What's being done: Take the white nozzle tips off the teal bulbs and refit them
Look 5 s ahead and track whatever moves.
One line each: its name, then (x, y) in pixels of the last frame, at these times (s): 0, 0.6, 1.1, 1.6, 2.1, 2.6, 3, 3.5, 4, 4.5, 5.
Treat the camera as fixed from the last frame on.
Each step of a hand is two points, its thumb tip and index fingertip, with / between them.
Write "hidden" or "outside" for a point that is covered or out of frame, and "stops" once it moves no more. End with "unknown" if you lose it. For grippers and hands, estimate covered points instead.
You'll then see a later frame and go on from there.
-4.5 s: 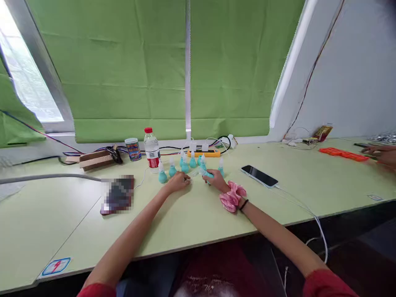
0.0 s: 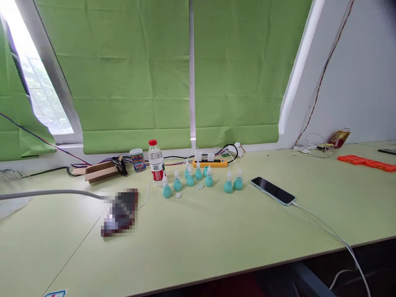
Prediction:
white nozzle tip: (179, 195) (179, 195) hidden hidden hidden hidden (187, 199) (186, 198) hidden hidden hidden

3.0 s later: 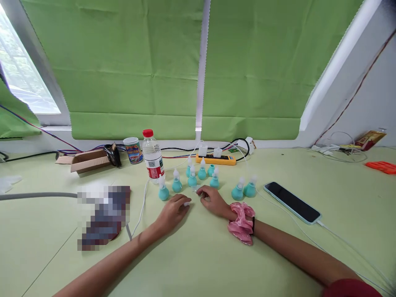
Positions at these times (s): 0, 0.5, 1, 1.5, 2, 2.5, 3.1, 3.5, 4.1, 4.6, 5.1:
clear plastic nozzle collar: (196, 189) (197, 189) (199, 188) (200, 195) (201, 196) (201, 198) (199, 198) (200, 198) (202, 198) (202, 200) (203, 201)
left hand: (188, 204)/(192, 201) (190, 205)/(193, 199) (197, 199)/(199, 188) (198, 202)/(203, 191) (197, 199)/(201, 196) (200, 201)/(202, 199) (200, 201)/(201, 200) (200, 201)/(201, 200) (200, 201)/(200, 201) (200, 201)/(200, 200) (180, 208)/(189, 202)
right hand: (204, 199)/(198, 196) (203, 203)/(201, 204) (204, 196)/(201, 193) (203, 199)/(198, 193) (204, 194)/(202, 193) (204, 197)/(200, 194) (203, 198)/(199, 198) (204, 198)/(199, 194) (205, 200)/(198, 196) (204, 203)/(198, 199) (202, 204)/(198, 201)

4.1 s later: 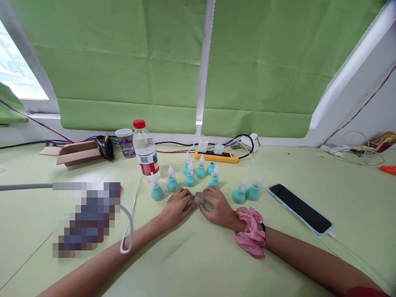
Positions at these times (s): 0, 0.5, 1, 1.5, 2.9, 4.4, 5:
teal bulb: (211, 168) (211, 168) (211, 168) (211, 168) hidden (181, 216) (186, 222)
white nozzle tip: hidden hidden hidden (182, 204) (161, 207) stops
clear plastic nozzle collar: (198, 200) (198, 203) (198, 205) (198, 204) (202, 196) (195, 211) (196, 219)
left hand: (196, 204)/(196, 204) (196, 204)/(196, 202) (172, 211)/(183, 204) (190, 204)/(194, 199) (215, 236)/(232, 223) (193, 217)/(191, 211) (193, 222)/(191, 216)
right hand: (201, 203)/(193, 198) (200, 206)/(194, 202) (198, 208)/(193, 204) (196, 208)/(193, 203) (201, 199)/(201, 191) (195, 216)/(195, 218) (192, 216)/(200, 225)

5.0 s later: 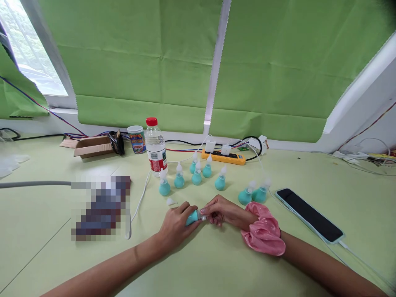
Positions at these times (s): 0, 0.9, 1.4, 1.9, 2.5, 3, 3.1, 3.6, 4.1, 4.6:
teal bulb: (260, 195) (260, 195) (260, 195) (260, 195) (260, 195) (260, 195) (260, 195) (260, 195) (260, 195) (249, 198)
teal bulb: (245, 197) (245, 197) (245, 197) (245, 197) (245, 197) (245, 197) (245, 197) (245, 197) (245, 197) (228, 197)
teal bulb: (192, 218) (169, 215) (171, 222) (171, 220) (170, 217) (226, 151) (230, 155) (232, 177) stops
white nozzle tip: (171, 201) (186, 197) (191, 210) (189, 206) (185, 202) (237, 134) (223, 149) (236, 165) stops
clear plastic nozzle collar: (202, 215) (182, 206) (185, 214) (183, 212) (180, 207) (233, 141) (233, 148) (234, 170) stops
white nozzle tip: (252, 185) (252, 185) (252, 185) (252, 185) (252, 185) (252, 185) (252, 185) (252, 185) (252, 185) (211, 206)
left hand: (200, 218)/(198, 213) (181, 214)/(181, 204) (187, 221)/(187, 211) (184, 218)/(185, 207) (181, 213)/(181, 201) (176, 212)/(181, 198) (176, 212)/(182, 201) (176, 214)/(183, 211) (178, 215)/(185, 214) (199, 230)/(207, 215)
right hand: (200, 213)/(206, 222) (187, 202)/(185, 198) (194, 215)/(191, 218) (189, 206)/(199, 214) (183, 198)/(193, 212) (234, 134)/(235, 144) (233, 140)/(237, 149) (238, 157)/(241, 156) (257, 178)/(257, 167) (243, 186)/(237, 179)

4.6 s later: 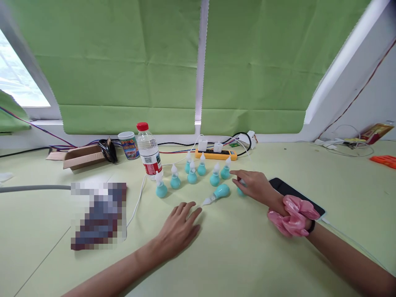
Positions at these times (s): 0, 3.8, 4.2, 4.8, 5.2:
teal bulb: (241, 190) (224, 193) stops
teal bulb: (222, 191) (216, 219) (209, 203) (208, 206) (209, 208)
white nozzle tip: (207, 201) (194, 224) (187, 205) (186, 207) (182, 206)
right hand: (235, 180)/(230, 174) (211, 224)/(208, 207) (204, 207)/(204, 198) (203, 211)/(199, 202) (202, 210)/(201, 205)

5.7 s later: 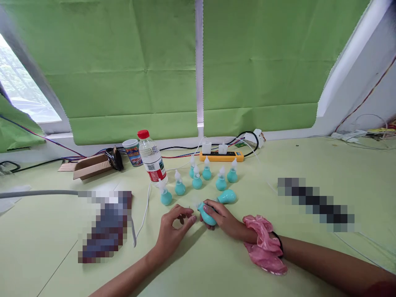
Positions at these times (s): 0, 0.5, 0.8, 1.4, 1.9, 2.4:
white nozzle tip: (184, 206) (180, 198) stops
left hand: (193, 216)/(195, 215) (192, 212)/(194, 214) (193, 215)/(192, 218) (193, 213)/(195, 216) (192, 214)/(194, 219) (189, 218)/(189, 221)
right hand: (203, 207)/(202, 219) (202, 210)/(201, 220) (200, 215)/(199, 221) (201, 215)/(199, 214) (200, 217)/(199, 214) (201, 209)/(203, 221)

